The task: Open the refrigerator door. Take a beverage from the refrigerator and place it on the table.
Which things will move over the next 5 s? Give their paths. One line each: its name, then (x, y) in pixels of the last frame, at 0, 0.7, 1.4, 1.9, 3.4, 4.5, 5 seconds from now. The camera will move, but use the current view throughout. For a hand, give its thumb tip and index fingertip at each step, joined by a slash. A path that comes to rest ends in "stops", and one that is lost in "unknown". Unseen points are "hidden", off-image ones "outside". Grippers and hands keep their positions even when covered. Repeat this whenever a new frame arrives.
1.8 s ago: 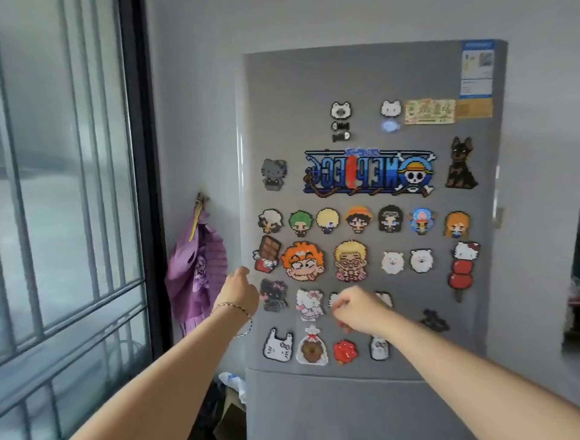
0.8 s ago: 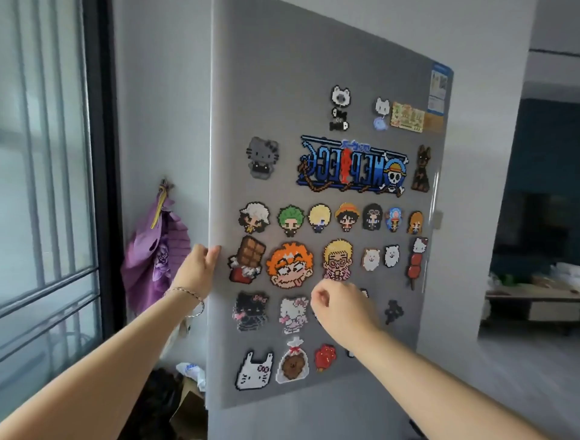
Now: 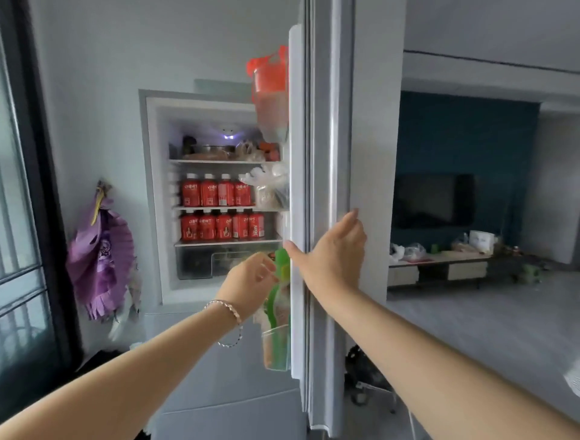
grey refrigerator door with magnets: (313, 213) (373, 203) (415, 202) (415, 202) hidden hidden hidden
red juice bottle with white cap: (209, 191) (209, 191) (209, 191) (209, 191) (220, 187) (206, 182) (197, 186)
red juice bottle with white cap: (227, 191) (227, 191) (227, 191) (227, 191) (234, 192) (221, 191) (214, 199)
red juice bottle with white cap: (243, 191) (243, 191) (243, 191) (243, 191) (240, 185) (235, 187) (225, 183)
left hand: (269, 271)/(275, 269) (324, 254)/(324, 257) (209, 235)/(210, 240) (204, 194)/(205, 185) (239, 188)/(231, 181) (226, 189)/(220, 178) (221, 204)/(213, 183)
right hand: (286, 237)/(355, 203) (427, 237)/(483, 216) (256, 231)/(255, 237) (227, 198)/(234, 191) (228, 196)/(236, 179) (228, 185)/(229, 182) (219, 185)/(217, 177)

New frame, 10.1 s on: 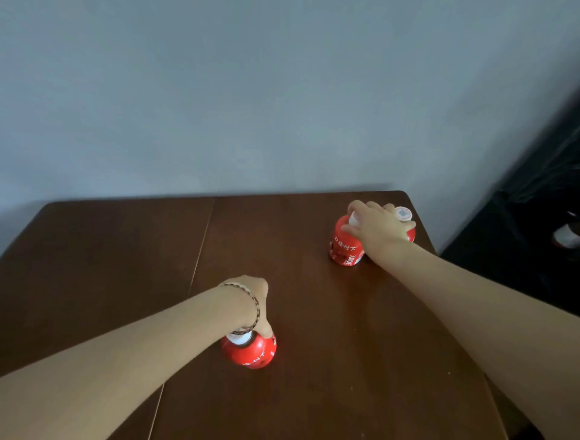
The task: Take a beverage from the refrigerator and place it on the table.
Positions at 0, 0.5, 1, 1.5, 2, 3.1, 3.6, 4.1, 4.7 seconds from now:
red juice bottle with white cap: hidden (260, 323) (313, 245) (318, 239) (316, 245) hidden hidden hidden hidden
red juice bottle with white cap: (401, 229) (397, 233) (392, 237) (392, 237) (391, 244) hidden hidden hidden hidden
right hand: (345, 221)/(348, 212) (364, 225)/(367, 189) (374, 255)/(397, 215) (370, 250)/(402, 217) (385, 274)/(395, 262) unknown

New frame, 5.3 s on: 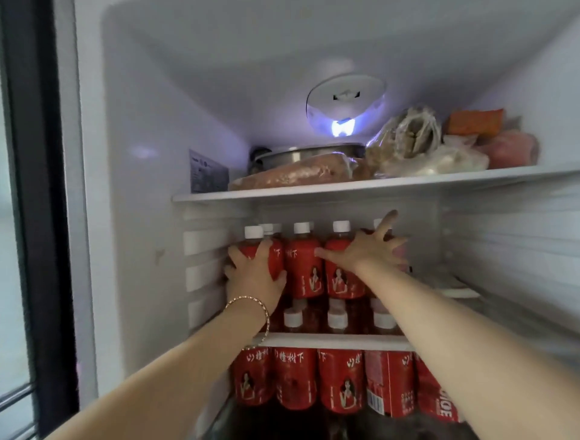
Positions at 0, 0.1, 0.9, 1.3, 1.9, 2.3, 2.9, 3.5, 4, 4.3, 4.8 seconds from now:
red juice bottle with white cap: (256, 270) (255, 270) (280, 278) (283, 279) (300, 278) (298, 273) (268, 270) hidden hidden hidden hidden
red juice bottle with white cap: (343, 266) (344, 265) (348, 280) (350, 290) (342, 288) (329, 289) (309, 298) outside hidden hidden hidden
red juice bottle with white cap: (388, 254) (385, 261) (378, 281) (362, 272) (366, 274) (357, 273) (340, 272) (248, 370) hidden hidden hidden
left hand: (282, 269)/(270, 238) (278, 269)/(269, 239) (302, 278)/(303, 247) (310, 262)/(307, 246) (371, 287)/(332, 246) (343, 285)/(326, 248) (339, 291)/(310, 255) outside/(228, 324) unknown
right hand: (313, 252)/(358, 232) (317, 252)/(365, 231) (320, 257)/(346, 265) (331, 280)/(331, 267) (365, 298)/(348, 241) (350, 305)/(337, 241) (340, 290)/(320, 242) (263, 372)/(249, 256) unknown

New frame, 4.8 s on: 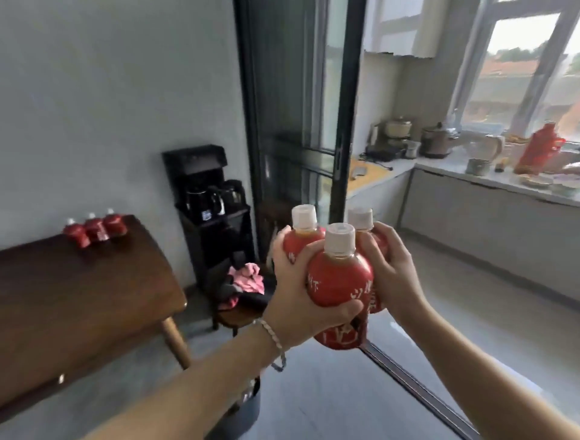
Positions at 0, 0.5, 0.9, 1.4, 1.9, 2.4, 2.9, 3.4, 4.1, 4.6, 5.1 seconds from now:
red juice bottle with white cap: (303, 243) (56, 217) outside outside outside outside outside outside outside outside outside
red juice bottle with white cap: (340, 289) (117, 258) (7, 279) (12, 273) (37, 280) (35, 286) (35, 286) (35, 286) (35, 286) (27, 282) (2, 261)
red juice bottle with white cap: (367, 256) (126, 225) (19, 250) (23, 252) (33, 251) (38, 260) (19, 246) (23, 241) (7, 237) stops
left hand: (363, 314)/(344, 245) (129, 259)/(102, 230) (21, 275)/outside (17, 270)/(0, 248) (38, 277)/(28, 264) (16, 267)/(11, 253) (9, 258)/(1, 250) (11, 250)/(3, 244) (12, 253)/outside outside outside
right hand: (357, 234)/(358, 224) (110, 218)/(115, 210) outside/(6, 240) (14, 257)/(15, 246) (26, 256)/(33, 248) (28, 265)/(38, 250) (11, 251)/(14, 242) (15, 238)/(25, 234) (8, 236)/(6, 234) (11, 273)/(11, 271) outside

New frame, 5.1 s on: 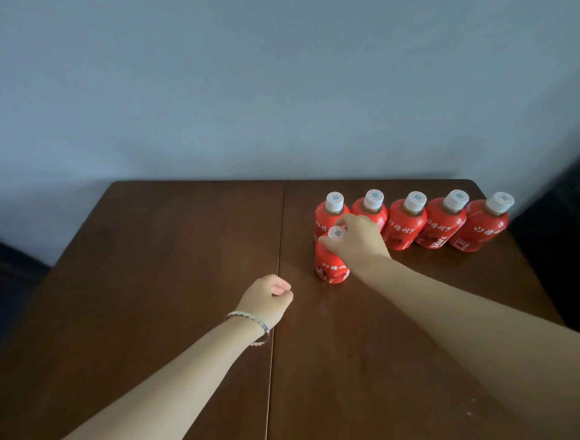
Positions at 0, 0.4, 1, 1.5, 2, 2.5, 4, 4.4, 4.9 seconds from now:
red juice bottle with white cap: (333, 257) (329, 256) (315, 271) (315, 271) hidden hidden hidden hidden hidden
left hand: (288, 292)/(293, 288) (284, 305)/(291, 303) (337, 314)/(334, 337) unknown
right hand: (321, 235)/(334, 230) (318, 235)/(339, 230) (393, 327)/(418, 345) unknown

